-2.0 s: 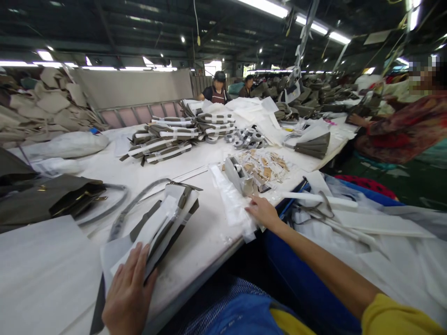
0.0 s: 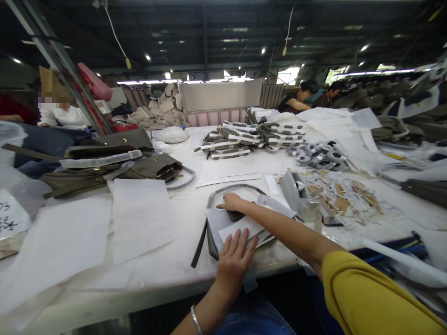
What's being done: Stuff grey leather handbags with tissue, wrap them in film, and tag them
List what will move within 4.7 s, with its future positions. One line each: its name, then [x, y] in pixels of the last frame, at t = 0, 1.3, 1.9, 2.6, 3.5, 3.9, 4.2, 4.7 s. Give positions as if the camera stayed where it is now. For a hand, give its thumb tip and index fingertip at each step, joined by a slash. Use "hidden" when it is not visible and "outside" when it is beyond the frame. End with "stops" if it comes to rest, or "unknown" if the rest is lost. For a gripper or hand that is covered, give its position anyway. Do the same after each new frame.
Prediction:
clear plastic film strip: [223, 207] [221, 206] [227, 233] [229, 231] [232, 232] stops
left hand: [248, 251]/[257, 239] [245, 253]/[252, 238] [240, 256]/[241, 241] [239, 257]/[235, 238] [239, 256]/[241, 240] stops
right hand: [218, 206]/[221, 201] [223, 209]/[222, 208] [236, 232]/[233, 234] [242, 250]/[236, 254] [249, 250]/[240, 245] [246, 268]/[239, 262] [249, 268]/[244, 269] [248, 268]/[242, 267]

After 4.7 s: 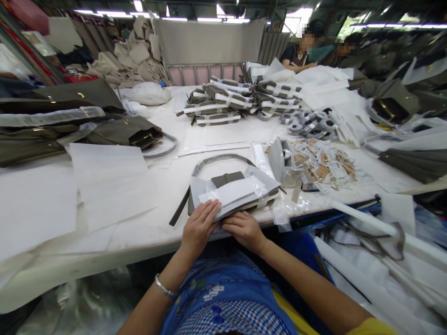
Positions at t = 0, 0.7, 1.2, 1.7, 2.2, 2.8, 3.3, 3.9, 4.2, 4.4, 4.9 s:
left hand: [218, 220]/[221, 204] [218, 219]/[221, 205] [214, 222]/[220, 209] [212, 220]/[221, 209] [212, 219]/[220, 209] [213, 221]/[221, 211] [213, 221]/[219, 213] stops
right hand: [226, 229]/[221, 228] [229, 230]/[223, 229] [229, 227]/[222, 227] [228, 241]/[222, 244] [233, 236]/[223, 230] [228, 227]/[220, 230] [225, 216]/[221, 217] [220, 211]/[222, 212] [220, 211]/[223, 210] [219, 210]/[222, 208] [247, 187]/[246, 185]

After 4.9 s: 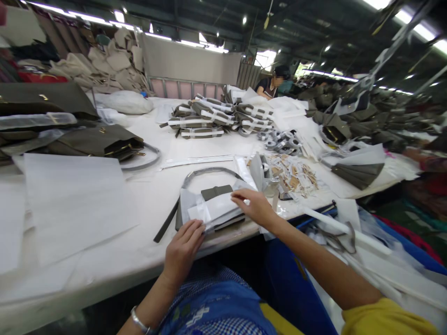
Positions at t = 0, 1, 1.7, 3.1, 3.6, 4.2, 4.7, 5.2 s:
right hand: [235, 199]/[234, 196] [283, 175]/[282, 177] [287, 204]/[286, 202] unknown

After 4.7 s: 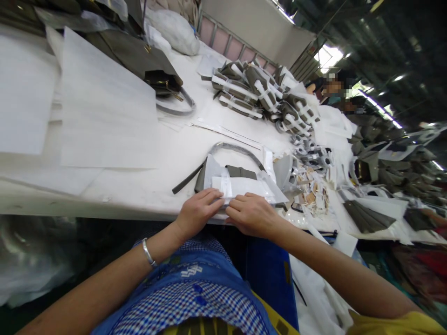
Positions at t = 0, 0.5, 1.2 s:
right hand: [226, 218]/[232, 215] [226, 206]/[229, 209] [226, 205]/[228, 205]

